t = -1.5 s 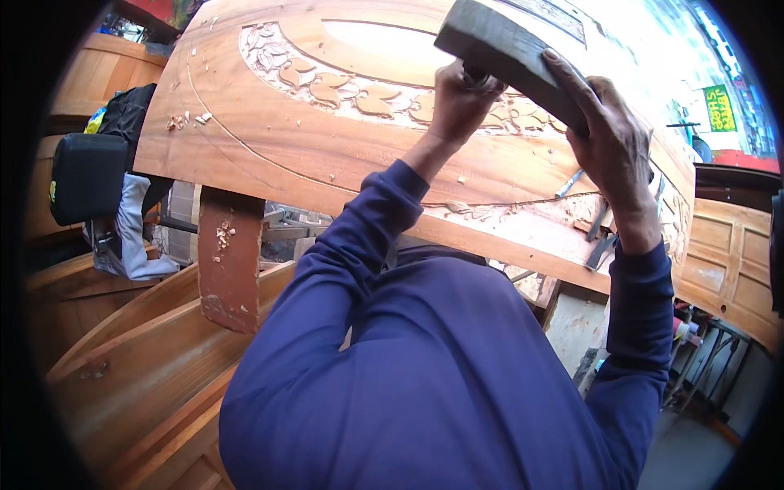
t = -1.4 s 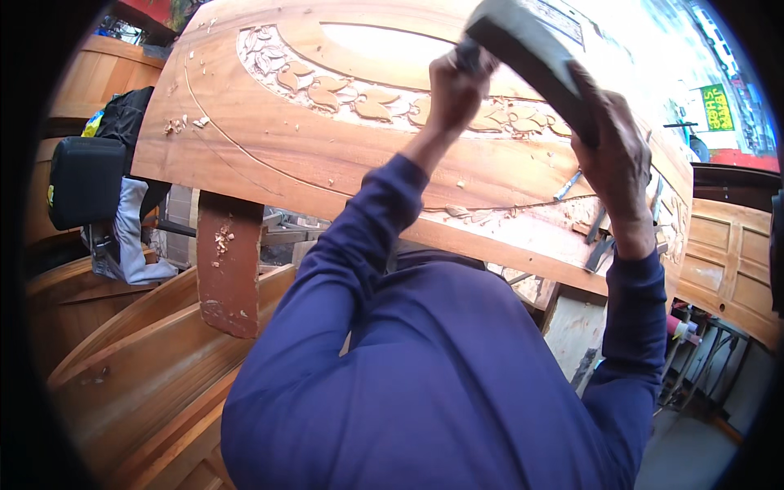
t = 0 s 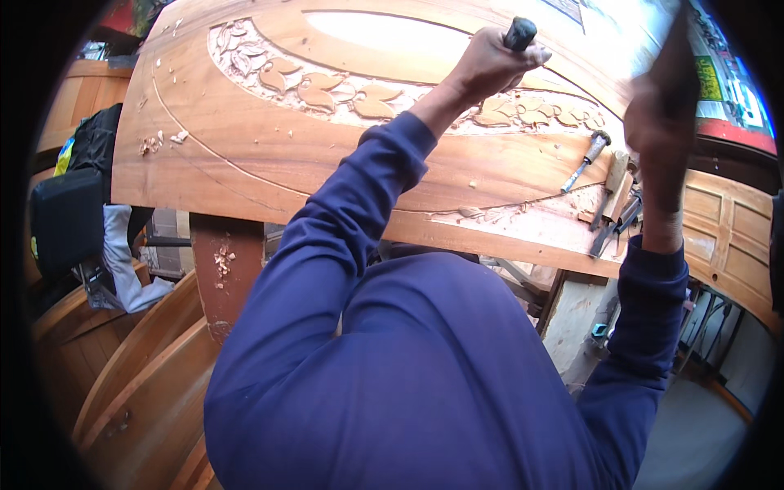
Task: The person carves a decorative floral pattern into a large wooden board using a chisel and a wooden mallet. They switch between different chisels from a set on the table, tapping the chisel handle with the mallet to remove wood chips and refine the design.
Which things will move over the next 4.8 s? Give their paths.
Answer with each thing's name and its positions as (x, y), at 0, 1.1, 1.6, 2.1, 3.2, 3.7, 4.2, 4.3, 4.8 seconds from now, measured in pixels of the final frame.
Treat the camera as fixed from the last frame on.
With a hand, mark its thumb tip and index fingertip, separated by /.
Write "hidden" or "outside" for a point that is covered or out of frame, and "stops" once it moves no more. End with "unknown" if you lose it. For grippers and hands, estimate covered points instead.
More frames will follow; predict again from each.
dark wooden block mallet: (674, 73) (715, 136) (547, 21) (563, 204) (519, 231) (532, 236) stops
black chisel with blue collar: (518, 37) (487, 34) (492, 50) (454, 109) (400, 157) (393, 168) (410, 166) (408, 164) (404, 153)
left hand: (550, 54)/(528, 71) (527, 39)/(503, 63) (536, 66)/(517, 78) (482, 99)/(466, 126) (425, 154)/(393, 115) (418, 166)/(391, 119) (431, 169)/(410, 118) (432, 166)/(410, 119) (420, 158)/(394, 113)

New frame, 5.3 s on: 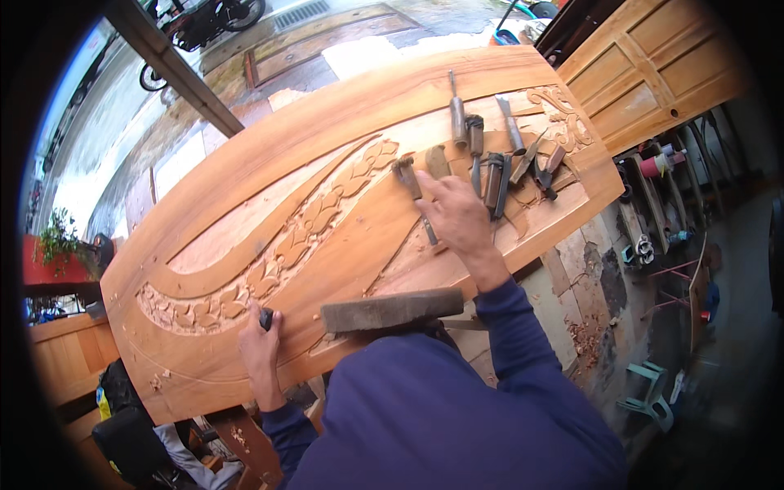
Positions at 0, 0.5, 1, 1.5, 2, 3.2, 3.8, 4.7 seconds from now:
black chisel with blue collar: (265, 320) (360, 167) (418, 100) (379, 84) (413, 175) (459, 192) (492, 181) (357, 217)
narrow chisel with smooth grey handle: (457, 115) (457, 115) (463, 118) (466, 76) (416, 155) (457, 144) stops
thin chisel with flat wooden handle: (526, 162) (526, 162) (520, 173) (533, 167) (487, 155) (513, 140) (513, 140) hidden
left hand: (277, 316)/(253, 300) (390, 159)/(411, 137) (458, 115)/(485, 115) (440, 84)/(458, 64) (429, 172)/(403, 133) (474, 208)/(464, 151) (521, 210)/(527, 208) (396, 209)/(411, 188)
right hand: (423, 203)/(423, 175) (560, 150)/(554, 139) (538, 140)/(543, 127) (539, 142)/(551, 128) (482, 216)/(466, 215) (537, 144)/(522, 134) (528, 142)/(517, 135) (539, 128)/(543, 125)

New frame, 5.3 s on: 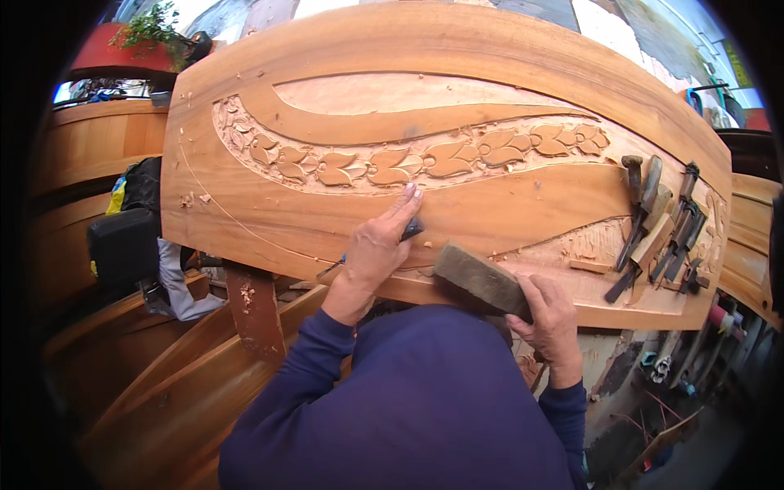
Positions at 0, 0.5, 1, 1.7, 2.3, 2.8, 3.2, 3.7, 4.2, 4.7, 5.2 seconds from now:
dark wooden block mallet: (484, 282) (563, 258) (567, 247) (567, 246) (569, 277) (566, 287) (564, 292) (568, 294) (568, 294) (569, 293) (578, 289)
black chisel with blue collar: (386, 241) (355, 249) (359, 253) (417, 218) (597, 133) (612, 167) (624, 169) (619, 159) stops
wide chisel with olive wooden handle: (655, 214) (655, 214) (655, 214) (655, 214) (655, 214) (655, 214) (655, 214) (633, 221) (631, 195) (695, 208) (406, 99)
left hand: (412, 227)/(420, 196) (391, 248)/(418, 209) (397, 246)/(417, 206) (435, 223)/(425, 192) (615, 88)/(603, 80) (612, 153)/(608, 114) (615, 175)/(625, 146) (660, 200)/(659, 173) (658, 200)/(653, 166) (691, 248)/(701, 193) (390, 84)/(413, 74)
right hand: (509, 315)/(526, 273) (558, 285)/(598, 273) (565, 275)/(603, 259) (561, 274)/(601, 257) (568, 302)/(600, 292) (571, 318)/(602, 304) (566, 318)/(598, 304) (563, 316)/(597, 303) (567, 312)/(599, 301) (565, 312)/(602, 300) (556, 322)/(587, 312)

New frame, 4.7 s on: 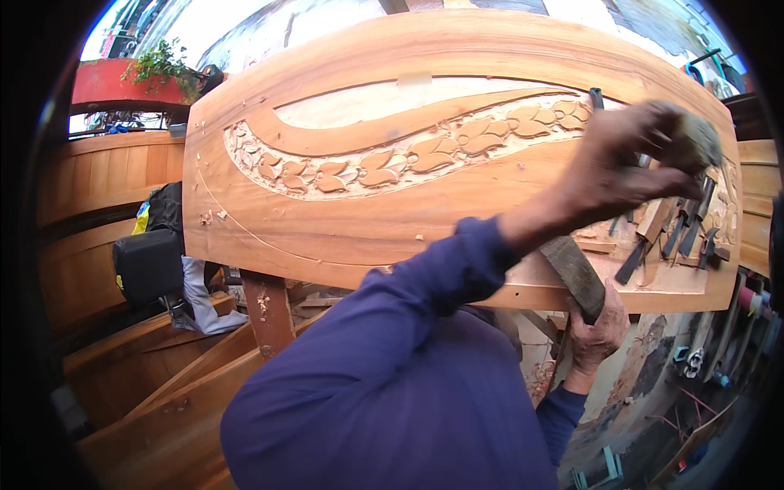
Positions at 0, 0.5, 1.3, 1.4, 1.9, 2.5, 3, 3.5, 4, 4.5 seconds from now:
dark wooden block mallet: (573, 276) (582, 270) (573, 256) (575, 253) (584, 236) (533, 141) (449, 41) hidden (404, 92) hidden
wide chisel with olive wooden handle: (680, 145) (363, 98) (368, 86) (369, 86) (372, 78) (412, 52) (411, 67) (390, 93) stops
left hand: (686, 190)/(680, 125) (347, 88)/(373, 77) (371, 52)/(373, 65) (371, 52)/(374, 63) (396, 45)/(388, 63) (434, 43)/(425, 48) (450, 60)/(438, 62) (429, 78)/(421, 85) (448, 99)/(444, 88) (432, 81)/(419, 87)
right hand: (574, 298)/(611, 280) (562, 307)/(595, 294) (527, 291)/(557, 269) (529, 290)/(560, 265) (537, 278)/(571, 246) (661, 49)/(680, 48) (534, 93)/(490, 16) unknown

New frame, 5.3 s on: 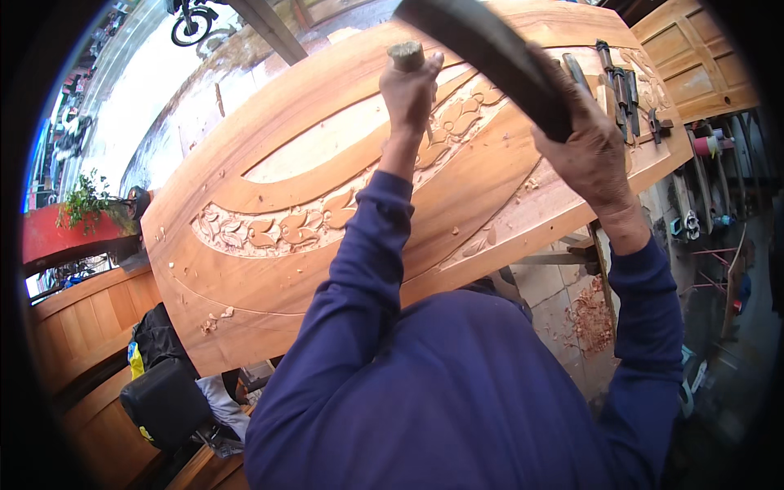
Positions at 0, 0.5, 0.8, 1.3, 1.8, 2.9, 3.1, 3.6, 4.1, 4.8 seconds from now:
dark wooden block mallet: (490, 59) (692, 39) (432, 91) (491, 86) (664, 29) (565, 152) (560, 148) (554, 146) (554, 145) (449, 58)
wide chisel with olive wooden handle: (408, 61) (400, 84) (405, 91) (413, 103) (403, 91) (374, 170) (372, 151) (378, 137) (367, 152) (403, 116)
left hand: (436, 63)/(430, 71) (431, 77)/(422, 88) (446, 94)/(433, 99) (447, 97)/(438, 104) (435, 87)/(425, 97) (403, 158)/(370, 147) (394, 123)/(391, 137) (385, 109)/(387, 126) (368, 125)/(370, 134) (435, 107)/(414, 96)
right hand: (542, 122)/(532, 51) (630, 44)/(642, 7) (527, 102)/(474, 48) (552, 144)/(534, 75) (606, 51)/(626, 12) (552, 215)/(561, 188) (555, 211)/(558, 185) (557, 211)/(556, 183) (557, 209)/(557, 182) (528, 84)/(499, 52)

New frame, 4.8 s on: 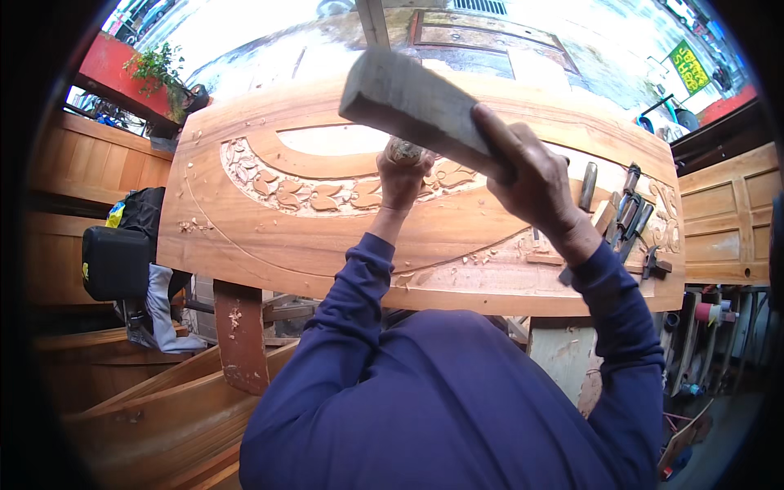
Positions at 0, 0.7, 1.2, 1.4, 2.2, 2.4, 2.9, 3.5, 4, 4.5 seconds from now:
dark wooden block mallet: (426, 113) (570, 140) (452, 152) (454, 157) (610, 182) (639, 180) (458, 151) (532, 156) (576, 272) (589, 281)
wide chisel with olive wooden handle: (404, 152) (405, 153) (405, 161) (409, 159) (422, 151) (426, 146) (435, 147) (447, 148) (348, 159) (557, 197)
left hand: (432, 156)/(422, 140) (432, 153)/(421, 153) (442, 158)/(432, 147) (443, 161)/(438, 154) (443, 154)/(435, 151) (447, 151)/(437, 153) (458, 163)/(453, 153) (468, 174)/(456, 165) (348, 127)/(355, 124) (569, 182)/(558, 157)
right hand: (496, 159)/(458, 118) (555, 211)/(595, 156) (514, 185)/(492, 147) (511, 203)/(491, 156) (572, 224)/(611, 191) (585, 212)/(607, 197) (532, 185)/(529, 152) (523, 220)/(552, 168) (527, 300)/(541, 289) (543, 294)/(555, 286)

